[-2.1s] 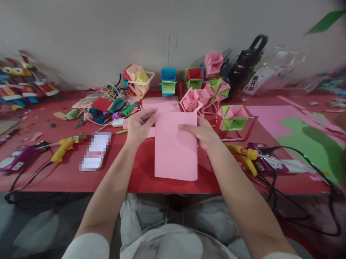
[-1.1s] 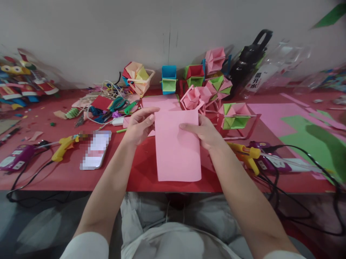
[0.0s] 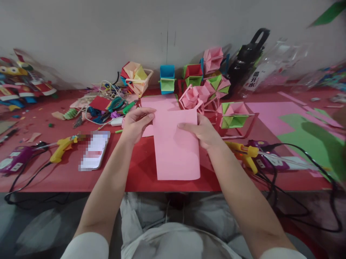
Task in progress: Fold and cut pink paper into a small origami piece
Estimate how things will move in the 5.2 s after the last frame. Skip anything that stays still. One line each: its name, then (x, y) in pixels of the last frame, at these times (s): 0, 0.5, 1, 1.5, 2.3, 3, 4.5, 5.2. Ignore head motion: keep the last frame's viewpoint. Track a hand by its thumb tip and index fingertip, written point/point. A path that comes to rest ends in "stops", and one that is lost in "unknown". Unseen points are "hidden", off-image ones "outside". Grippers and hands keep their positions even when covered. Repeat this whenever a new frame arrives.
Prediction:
pink paper sheet: (176, 145) (167, 142) (162, 144) (164, 145) (164, 139) (160, 130) (158, 152) (156, 141)
left hand: (155, 116)/(153, 112) (149, 115)/(147, 110) (148, 115)/(144, 111) (152, 117)/(147, 113) (147, 114)/(141, 109) (137, 109)/(129, 105) (151, 127)/(148, 129) (145, 120)/(143, 124)
right hand: (178, 126)/(179, 115) (180, 118)/(185, 123) (182, 116)/(183, 121) (186, 113)/(185, 119) (177, 119)/(188, 130) (176, 122)/(183, 131) (174, 137)/(185, 142) (182, 124)/(179, 124)

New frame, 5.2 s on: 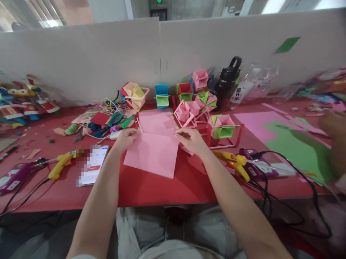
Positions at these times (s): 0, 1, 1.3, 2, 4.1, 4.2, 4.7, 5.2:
pink paper sheet: (152, 153) (154, 164) (144, 157) (149, 149) (171, 132) (170, 130) (157, 130) (149, 140)
left hand: (141, 134)/(140, 137) (148, 137)/(147, 138) (134, 133)/(135, 135) (133, 128)/(134, 128) (146, 137)/(141, 147) (152, 140)/(148, 152) (145, 127)/(143, 129) (146, 128)/(145, 134)
right hand: (175, 136)/(173, 136) (166, 148)/(168, 152) (168, 151)/(169, 154) (166, 141)/(171, 146) (187, 122)/(184, 123) (188, 122)/(187, 123) (177, 131)/(179, 123) (164, 139)/(156, 135)

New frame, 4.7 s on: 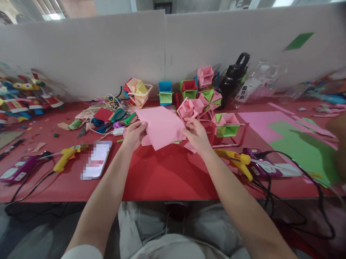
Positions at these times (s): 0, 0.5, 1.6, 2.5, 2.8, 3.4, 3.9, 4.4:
pink paper sheet: (161, 127) (152, 136) (163, 176) (166, 174) (164, 175) (165, 175) (164, 176) (167, 174)
left hand: (149, 124)/(146, 126) (150, 125)/(149, 131) (151, 141)/(151, 136) (160, 140)/(159, 132) stops
right hand: (181, 128)/(183, 121) (168, 136)/(159, 132) (186, 154)/(184, 144) (186, 163)/(185, 152) (186, 162)/(183, 160) (190, 164)/(186, 162) (190, 170)/(183, 166) (189, 173)/(184, 167)

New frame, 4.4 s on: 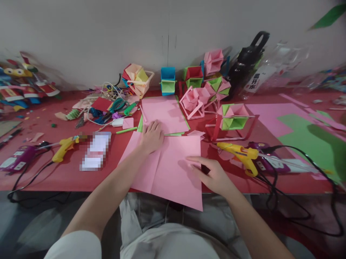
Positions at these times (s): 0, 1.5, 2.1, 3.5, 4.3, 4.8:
pink paper sheet: (168, 166) (172, 153) (173, 151) (177, 148) (179, 149) (181, 151)
left hand: (161, 132)/(161, 124) (161, 132)/(160, 123) (159, 132)/(159, 126) (154, 141)/(155, 131) stops
right hand: (191, 166)/(185, 160) (190, 159)/(187, 159) (189, 161)/(185, 157) (187, 166)/(182, 159) (188, 169)/(180, 167) (187, 171)/(181, 166)

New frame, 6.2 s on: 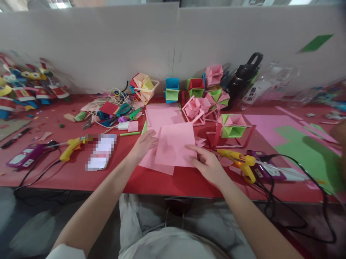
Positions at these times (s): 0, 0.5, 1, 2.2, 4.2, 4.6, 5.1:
pink paper sheet: (176, 145) (161, 121) (162, 122) (159, 108) (165, 126) stops
left hand: (155, 136)/(156, 130) (154, 120)/(151, 116) (155, 122)/(154, 119) (153, 117)/(150, 115) (174, 136)/(170, 143) (174, 136)/(163, 143) (174, 135)/(170, 143)
right hand: (188, 157)/(184, 147) (178, 126)/(178, 116) (185, 127)/(184, 120) (173, 134)/(175, 132) (179, 136)/(176, 138) stops

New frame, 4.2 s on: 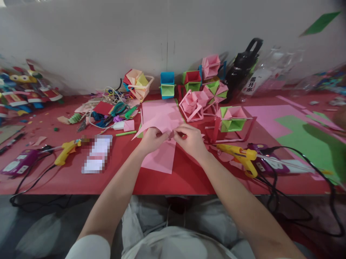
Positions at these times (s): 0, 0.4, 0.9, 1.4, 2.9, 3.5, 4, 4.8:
left hand: (171, 133)/(167, 141) (170, 133)/(160, 142) (171, 133)/(167, 141) (167, 131)/(165, 138) (173, 134)/(163, 141) (172, 133)/(163, 139) stops
right hand: (176, 133)/(173, 136) (174, 133)/(171, 136) (176, 134)/(173, 136) (182, 129)/(182, 133) (176, 133)/(174, 136) (178, 132)/(176, 134) (178, 131)/(177, 132) (177, 134)/(175, 137)

